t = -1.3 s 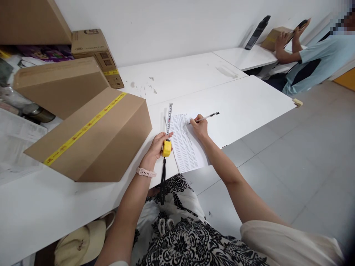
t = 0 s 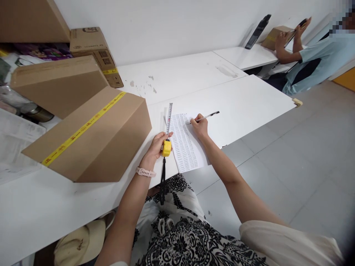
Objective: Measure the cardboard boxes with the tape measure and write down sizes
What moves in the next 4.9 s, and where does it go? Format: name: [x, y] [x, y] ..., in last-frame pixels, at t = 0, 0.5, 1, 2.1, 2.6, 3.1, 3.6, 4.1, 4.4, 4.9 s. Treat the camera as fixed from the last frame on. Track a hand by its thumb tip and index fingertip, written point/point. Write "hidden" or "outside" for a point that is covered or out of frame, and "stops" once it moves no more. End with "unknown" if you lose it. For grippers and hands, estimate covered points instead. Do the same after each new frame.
cardboard box with yellow tape: [96, 136] [96, 136] [96, 136] [100, 141] [75, 176] [119, 173] stops
yellow tape measure: [166, 148] [167, 148] [167, 148] [75, 265] outside outside outside outside outside outside
black pen: [205, 117] [205, 117] [206, 118] [161, 199] stops
left hand: [173, 135]/[167, 137] [173, 135]/[166, 137] [174, 135]/[167, 137] [51, 230]/[68, 221] outside outside/[11, 227] [41, 236]/[43, 242] [45, 215]/[45, 216] [25, 211]/[15, 218] [33, 203]/[30, 206]
right hand: [193, 121]/[197, 123] [193, 121]/[197, 123] [193, 120]/[198, 123] [132, 105]/[132, 100] [144, 141]/[136, 136] [147, 133]/[149, 131] [137, 145]/[122, 129] [156, 134]/[153, 132] [159, 136]/[157, 134] [159, 134]/[154, 134]

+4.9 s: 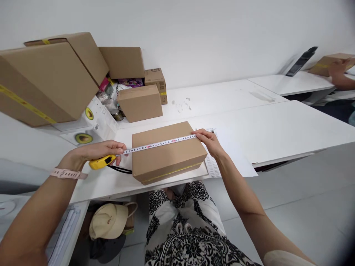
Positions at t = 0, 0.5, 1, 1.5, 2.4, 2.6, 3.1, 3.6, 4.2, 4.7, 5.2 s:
yellow tape measure: [103, 161] [108, 161] [109, 162] [109, 163] [107, 200] [157, 261] [196, 207] [193, 205] [192, 208] [189, 199] [143, 216]
left hand: [128, 154]/[123, 157] [132, 156]/[127, 157] [133, 157]/[125, 157] [133, 157]/[125, 158] [139, 178]/[133, 181] [175, 206]/[179, 196] [193, 179]/[185, 161] [191, 177]/[187, 163] [186, 173]/[184, 165] [182, 167]/[182, 167] [134, 194]/[132, 197]
right hand: [197, 134]/[193, 134] [194, 136]/[194, 136] [194, 136]/[194, 136] [194, 135]/[194, 136] [201, 123]/[200, 121] [181, 117]/[182, 115] [160, 125]/[161, 123] [162, 127]/[161, 127] [165, 128]/[163, 128] [162, 125]/[161, 125] [211, 150]/[205, 147]

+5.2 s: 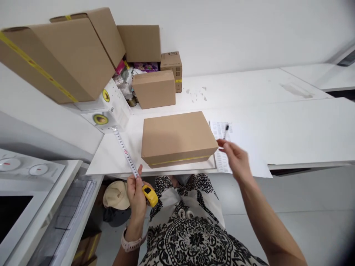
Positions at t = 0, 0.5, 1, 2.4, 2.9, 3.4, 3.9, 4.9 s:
cardboard box with yellow tape: [177, 138] [182, 128] [180, 118] stops
yellow tape measure: [150, 194] [138, 173] [170, 169] [189, 161] [189, 158] [188, 156] [188, 156] [222, 155]
black pen: [226, 133] [226, 133] [226, 133] [226, 133] [226, 133] [226, 133] [226, 133] [256, 123]
left hand: [142, 174]/[141, 177] [137, 145]/[134, 147] [179, 142]/[176, 141] [198, 137]/[190, 132] [192, 135]/[187, 131] [191, 134]/[186, 130] [191, 134]/[186, 131] [234, 138]/[230, 138]
right hand: [225, 141]/[218, 138] [216, 131]/[217, 121] [214, 108]/[212, 102] [191, 103]/[181, 101] [191, 103]/[180, 100] [190, 103]/[180, 100] [191, 103]/[181, 100] [227, 131]/[225, 129]

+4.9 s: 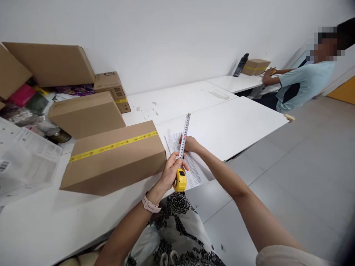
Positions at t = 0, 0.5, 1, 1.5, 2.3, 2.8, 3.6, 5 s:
yellow tape measure: [180, 180] [180, 174] stops
black pen: [198, 138] [205, 130] [200, 136] [203, 137] stops
right hand: [182, 145]/[180, 144] [202, 125]/[204, 129] [188, 133]/[191, 137] [187, 136]/[194, 138] [188, 138]/[194, 141] stops

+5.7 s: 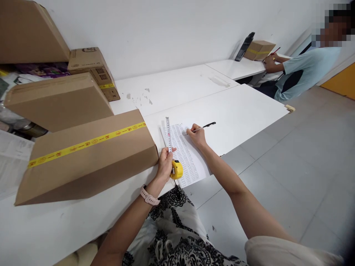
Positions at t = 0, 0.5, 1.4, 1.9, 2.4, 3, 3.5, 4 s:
cardboard box with yellow tape: [90, 157] [90, 157] [90, 157] [90, 157] [90, 157] [82, 205] [78, 249] [78, 249]
yellow tape measure: [176, 170] [176, 170] [177, 170] [178, 193] outside outside outside hidden
black pen: [202, 127] [203, 127] [204, 128] [180, 139] stops
left hand: [174, 152]/[174, 150] [174, 152]/[174, 150] [174, 152]/[174, 150] [179, 164]/[178, 161] outside outside/[7, 251] outside outside
right hand: [189, 131]/[194, 133] [189, 131]/[195, 133] [189, 128]/[194, 131] [190, 129]/[185, 124] [169, 149]/[162, 145] [151, 172]/[144, 146] unknown

